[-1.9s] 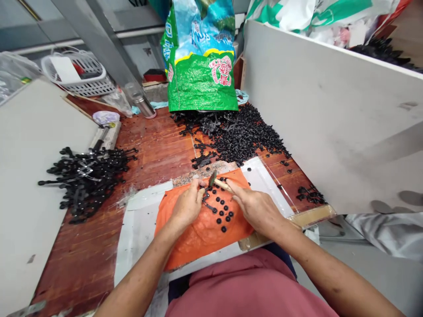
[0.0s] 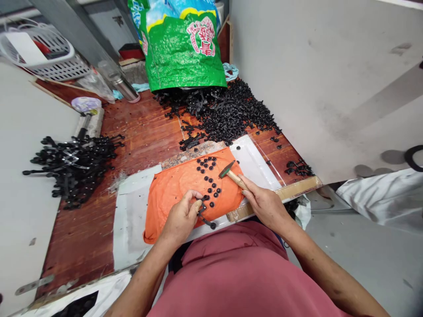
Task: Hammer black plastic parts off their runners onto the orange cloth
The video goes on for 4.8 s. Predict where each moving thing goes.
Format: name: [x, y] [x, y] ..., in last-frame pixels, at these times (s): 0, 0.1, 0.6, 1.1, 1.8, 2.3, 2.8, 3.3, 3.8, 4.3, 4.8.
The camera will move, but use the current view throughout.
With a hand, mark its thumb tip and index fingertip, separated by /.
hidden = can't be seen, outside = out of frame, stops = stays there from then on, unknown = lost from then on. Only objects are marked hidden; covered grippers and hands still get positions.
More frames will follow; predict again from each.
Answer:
small hammer with wooden handle: [240, 182] [239, 182] [232, 192] [236, 195] [229, 195] [223, 197] [245, 183] [245, 182] [244, 180] [249, 179] [218, 164]
black plastic branched runner: hidden hidden hidden hidden hidden hidden hidden [191, 143] [172, 137] [171, 145] [209, 199]
left hand: [200, 201]/[201, 202] [201, 201]/[201, 202] [198, 201]/[201, 200] [200, 203]/[201, 201] [198, 202]/[202, 200] [200, 201]/[203, 197] [36, 142]/[22, 132] [184, 146]/[192, 138] [171, 141]/[171, 139] [169, 150]/[169, 148] [203, 209]/[209, 202]
right hand: [245, 191]/[238, 174] [246, 192]/[238, 175] [242, 203]/[229, 186] [246, 205]/[234, 186] [241, 208]/[225, 188] [236, 206]/[222, 187] [250, 191]/[244, 176] [249, 190]/[241, 176] [248, 189]/[238, 178] [249, 187]/[242, 183] [213, 180]/[211, 176]

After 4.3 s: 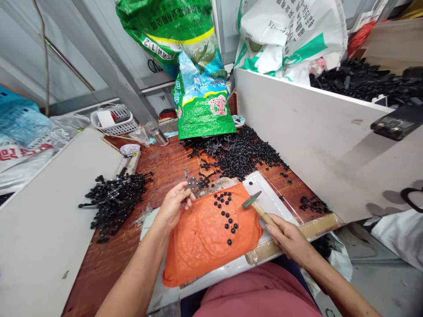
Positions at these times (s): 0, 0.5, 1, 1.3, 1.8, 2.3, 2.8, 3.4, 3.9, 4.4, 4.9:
small hammer with wooden handle: [264, 215] [235, 201] [237, 232] [265, 243] [266, 250] [255, 247] [249, 248] [241, 247] [244, 251] [235, 264] [259, 236]
black plastic branched runner: [194, 183] [227, 235] [231, 260] [220, 255] [223, 253] [223, 253] [222, 252] [232, 269] [227, 256] [221, 265] [215, 247]
left hand: [193, 188]/[192, 185] [223, 245]/[227, 238] [225, 257]/[230, 258] [217, 250]/[220, 260] [221, 248]/[219, 262] [220, 247]/[218, 262] [219, 247]/[219, 258] [232, 258]/[228, 257] [221, 239]/[214, 220] [226, 241]/[225, 250] [217, 230]/[214, 245]
right hand: [265, 224]/[257, 218] [232, 216]/[229, 212] [231, 249]/[230, 247] [275, 257]/[261, 238] [278, 265]/[267, 244] [270, 266]/[257, 238] [267, 262]/[249, 239] [242, 266]/[246, 268] [237, 268]/[247, 272] [231, 278]/[239, 281] [269, 251]/[259, 229]

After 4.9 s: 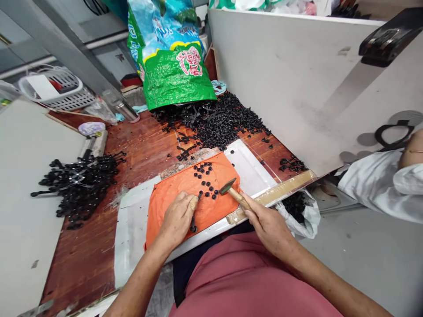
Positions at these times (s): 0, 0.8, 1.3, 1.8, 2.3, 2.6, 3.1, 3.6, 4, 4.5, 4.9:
small hammer with wooden handle: [240, 199] [235, 194] [237, 194] [226, 198] [231, 190] [230, 193] [229, 193] [227, 189] [224, 194] [217, 186] [208, 195]
black plastic branched runner: [195, 214] [197, 215] [197, 215] [192, 224] [197, 217] [202, 215] [201, 215] [201, 215] [201, 215] [198, 223] [182, 242]
left hand: [196, 198]/[195, 212] [201, 197]/[196, 211] [199, 199]/[197, 214] [195, 208]/[191, 225] [198, 202]/[197, 216] [203, 199]/[203, 213] [203, 198]/[202, 212] [204, 197]/[204, 210] [204, 198]/[205, 209] [202, 204]/[200, 221] [185, 224]/[183, 242]
right hand: [249, 210]/[240, 192] [244, 205]/[231, 188] [247, 205]/[235, 188] [236, 208]/[224, 190] [240, 202]/[229, 186] [240, 203]/[228, 187] [240, 203]/[229, 186] [238, 203]/[224, 183] [237, 203]/[222, 186] [218, 197]/[221, 201] [211, 193]/[210, 196]

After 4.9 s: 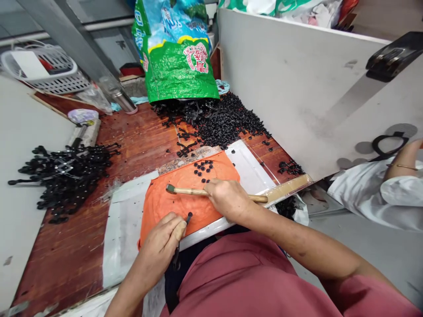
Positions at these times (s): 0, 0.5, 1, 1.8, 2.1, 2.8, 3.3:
small hammer with wooden handle: [208, 193] [206, 193] [234, 212] [236, 208] [223, 191] [217, 191] [219, 194]
black plastic branched runner: [181, 240] [174, 229] [187, 217] [194, 213] stops
left hand: [185, 221]/[182, 240] [176, 209]/[176, 228] [192, 197]/[191, 213] [201, 199]/[195, 213] stops
right hand: [212, 191]/[210, 194] [206, 193]/[203, 193] [246, 222]/[234, 207] [245, 218]/[233, 204] [236, 203]/[223, 183] [230, 202]/[215, 183] [232, 205]/[218, 187]

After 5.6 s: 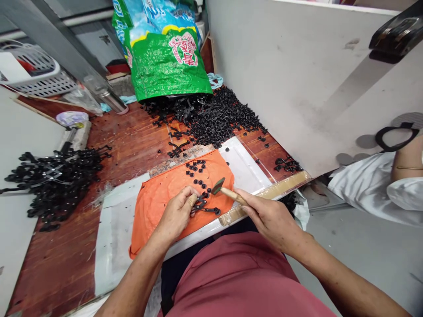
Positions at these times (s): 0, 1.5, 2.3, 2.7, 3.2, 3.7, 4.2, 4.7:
small hammer with wooden handle: [234, 195] [225, 194] [205, 199] [215, 189] [230, 207] [230, 206] [229, 206] [213, 197]
black plastic branched runner: [202, 207] [203, 206] [180, 229] [188, 211] [194, 208] stops
left hand: [200, 192]/[198, 201] [198, 193]/[199, 199] [177, 218]/[176, 218] [184, 199]/[184, 202] [190, 198]/[190, 202] [190, 200]/[190, 202] [192, 201]/[191, 204] [190, 199]/[192, 200]
right hand: [246, 207]/[233, 189] [238, 206]/[226, 186] [206, 198]/[204, 200] [223, 200]/[216, 185] [239, 216]/[228, 201] [240, 215]/[229, 199] [240, 214]/[228, 200] [229, 207]/[214, 190]

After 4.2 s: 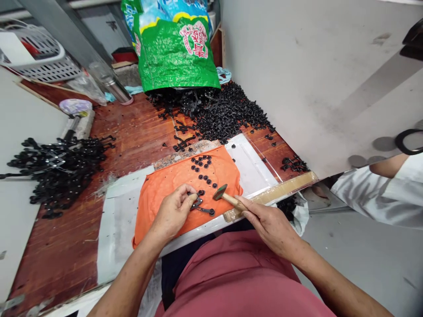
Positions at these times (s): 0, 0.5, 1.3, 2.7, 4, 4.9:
small hammer with wooden handle: [235, 203] [220, 193] [228, 183] [249, 175] stops
black plastic branched runner: hidden hidden hidden [180, 122] [169, 183] [181, 171]
left hand: [198, 195]/[197, 199] [196, 194]/[198, 195] [197, 193]/[198, 188] [179, 126]/[184, 127] [177, 186]/[179, 183] [187, 159]/[183, 171]
right hand: [246, 211]/[234, 196] [236, 204]/[222, 185] [238, 197]/[225, 177] [253, 181]/[246, 176] stops

